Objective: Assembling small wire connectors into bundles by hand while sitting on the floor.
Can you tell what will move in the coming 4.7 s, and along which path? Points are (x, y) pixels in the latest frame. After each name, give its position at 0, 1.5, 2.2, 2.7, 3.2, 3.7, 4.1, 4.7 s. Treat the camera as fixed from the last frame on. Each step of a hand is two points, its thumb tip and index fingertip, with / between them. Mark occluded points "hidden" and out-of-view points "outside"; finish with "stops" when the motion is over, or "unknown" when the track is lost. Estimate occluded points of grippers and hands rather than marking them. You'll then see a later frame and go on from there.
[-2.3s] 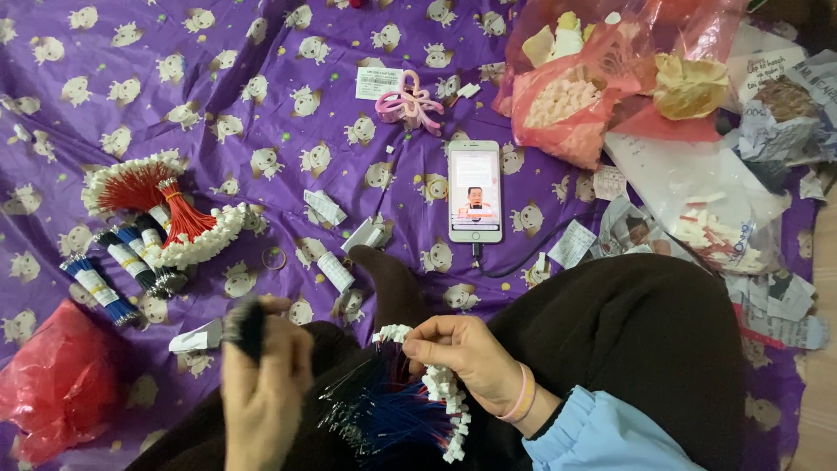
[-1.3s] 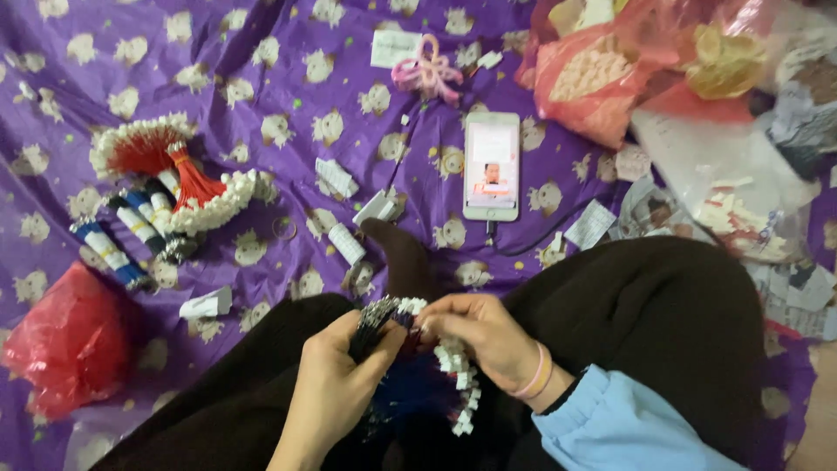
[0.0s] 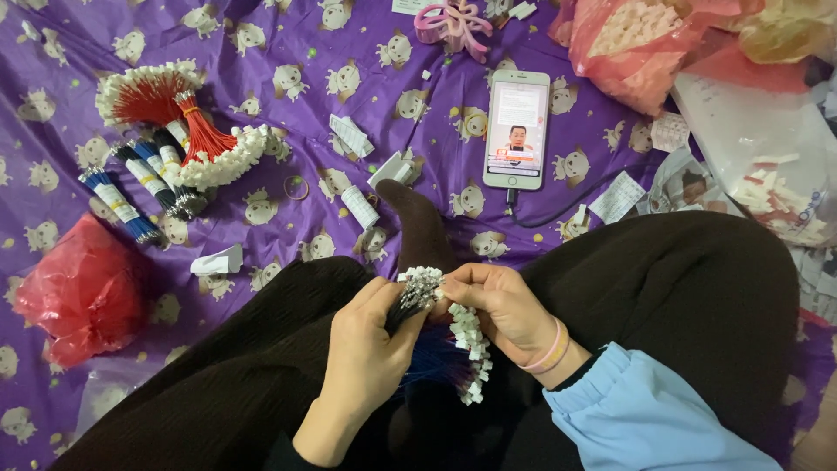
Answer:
bundle of black wires with metal tips: (407, 304) (332, 264) (405, 293) (387, 288) (381, 290) (390, 298) (388, 297) (399, 300)
left hand: (421, 311)/(421, 298) (363, 272)/(373, 266) (414, 309)/(415, 304) (397, 293)/(400, 286) (410, 313)/(410, 320) (415, 326)/(413, 332) (413, 325)/(416, 326) (418, 317)/(423, 311)
right hand: (448, 290)/(440, 291) (439, 291)/(430, 305) (431, 284)/(419, 290) (444, 290)/(429, 285) (445, 289)/(431, 287) (446, 285)/(435, 285) stops

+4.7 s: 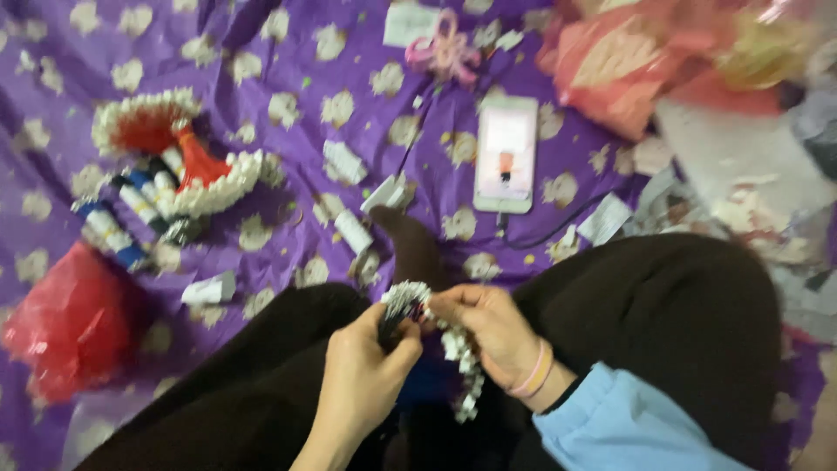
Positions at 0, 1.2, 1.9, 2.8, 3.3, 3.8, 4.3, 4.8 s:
bundle of black wires with metal tips: (392, 323) (312, 280) (377, 320) (378, 320) (380, 317) (382, 316) (382, 317) (390, 318)
left hand: (410, 340)/(415, 335) (328, 279)/(341, 281) (400, 338)/(405, 339) (408, 335)/(412, 339) (411, 339)/(412, 339) (410, 338)/(407, 344) (413, 338)/(418, 331) (422, 334)/(425, 329)
right hand: (440, 306)/(428, 308) (431, 318)/(426, 318) (431, 320)/(419, 317) (432, 320)/(418, 318) (434, 314)/(421, 311) stops

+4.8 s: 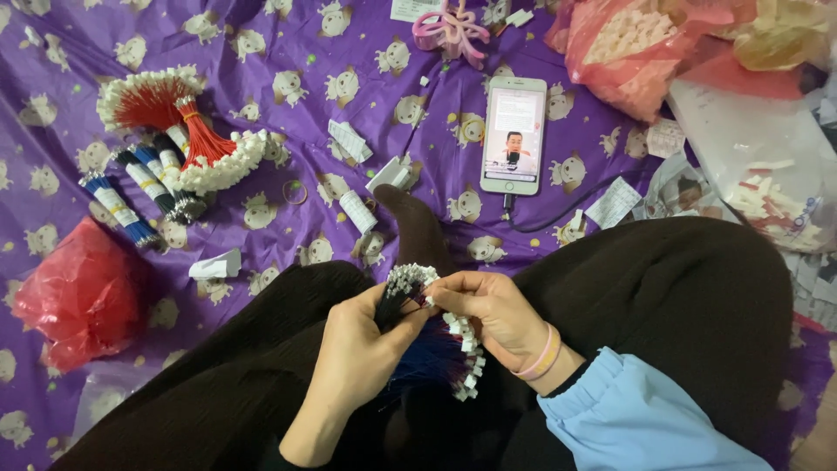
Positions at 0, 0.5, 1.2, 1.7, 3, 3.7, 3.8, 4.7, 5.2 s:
bundle of black wires with metal tips: (391, 302) (372, 283) (349, 270) (385, 301) (384, 304) (383, 290) (378, 277) (350, 262) (394, 299)
left hand: (423, 318)/(427, 313) (390, 297)/(384, 298) (347, 284)/(353, 259) (412, 322)/(415, 328) (415, 319)/(408, 331) (416, 308)/(408, 325) (405, 299)/(400, 311) (356, 264)/(362, 252) (414, 316)/(410, 318)

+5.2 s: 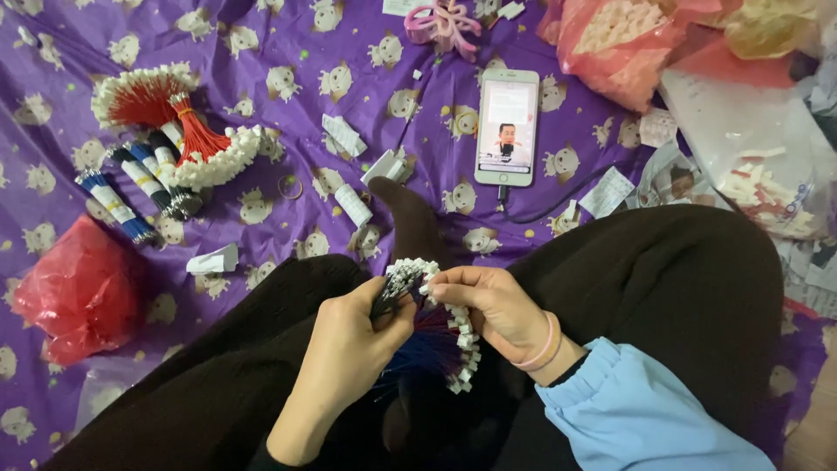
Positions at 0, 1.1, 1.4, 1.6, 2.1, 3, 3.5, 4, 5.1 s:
bundle of black wires with metal tips: (387, 298) (405, 305) (410, 301) (406, 302) (385, 285) (397, 298) stops
left hand: (407, 315)/(404, 317) (412, 325)/(402, 331) (416, 321)/(407, 323) (415, 318)/(404, 318) (397, 295)/(386, 310) (415, 317)/(411, 316) (415, 310)/(412, 297) (413, 324)/(414, 324) (416, 310)/(415, 311)

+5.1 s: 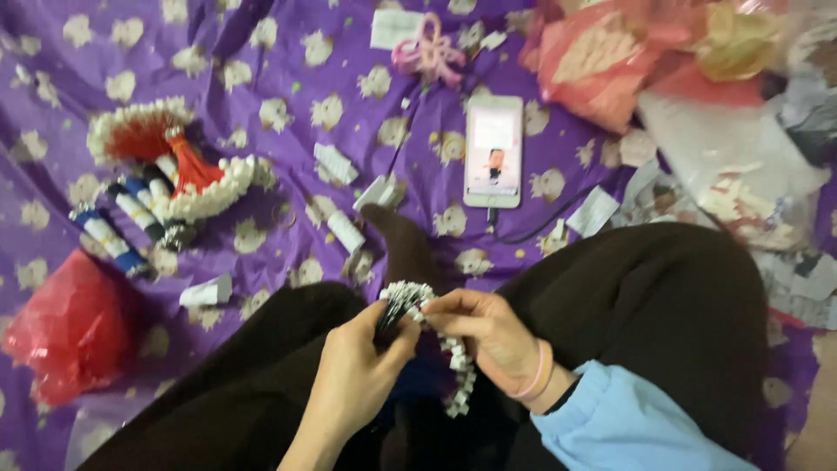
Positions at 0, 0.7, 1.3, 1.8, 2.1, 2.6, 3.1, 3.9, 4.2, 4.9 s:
bundle of black wires with metal tips: (390, 322) (403, 298) (369, 282) (372, 271) (362, 267) (360, 281) (380, 296) (382, 298) (384, 298) (376, 285)
blue and red wire bundle with white connectors: (429, 360) (440, 350) (432, 345) (422, 343) (422, 341) (423, 332) (426, 341) stops
left hand: (409, 335)/(409, 336) (440, 325)/(387, 267) (416, 318)/(372, 274) (404, 302)/(369, 284) (388, 286)/(353, 282) (374, 288)/(373, 283) (400, 324)/(403, 323) (404, 324)/(406, 328) (403, 321)/(405, 331) (389, 294)/(386, 309)
right hand: (440, 323)/(428, 310) (441, 306)/(431, 298) (429, 302)/(419, 295) (423, 300)/(422, 292) (426, 312)/(426, 299) (443, 296)/(420, 281) (433, 297)/(418, 292) (432, 300)/(426, 287) stops

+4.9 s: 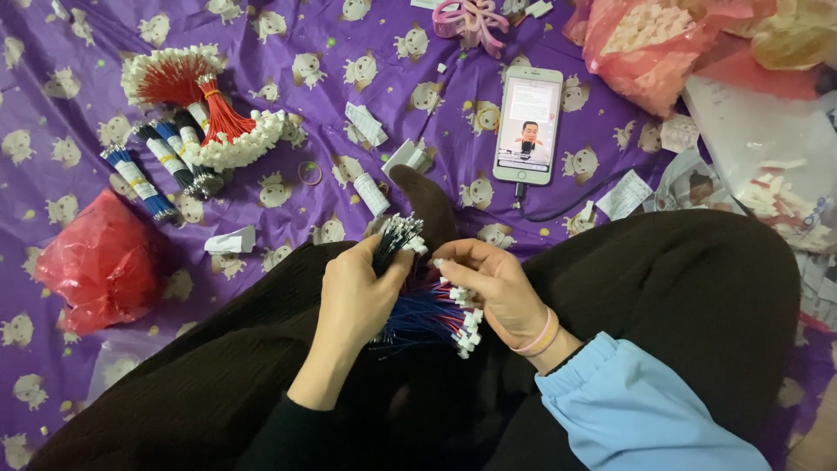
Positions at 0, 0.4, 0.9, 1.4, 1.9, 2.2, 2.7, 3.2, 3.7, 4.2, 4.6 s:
bundle of black wires with metal tips: (390, 246) (396, 256) (391, 253) (387, 251) (395, 255) (398, 254) (398, 255) (396, 262) (406, 255) stops
left hand: (402, 256)/(397, 271) (416, 275)/(413, 270) (411, 277)/(408, 279) (411, 275)/(409, 275) (416, 279)/(415, 276) (417, 278)/(415, 275) (419, 272)/(416, 271) (418, 273)/(411, 267) (424, 268)/(407, 270) (431, 270)/(411, 273) (432, 270)/(410, 275)

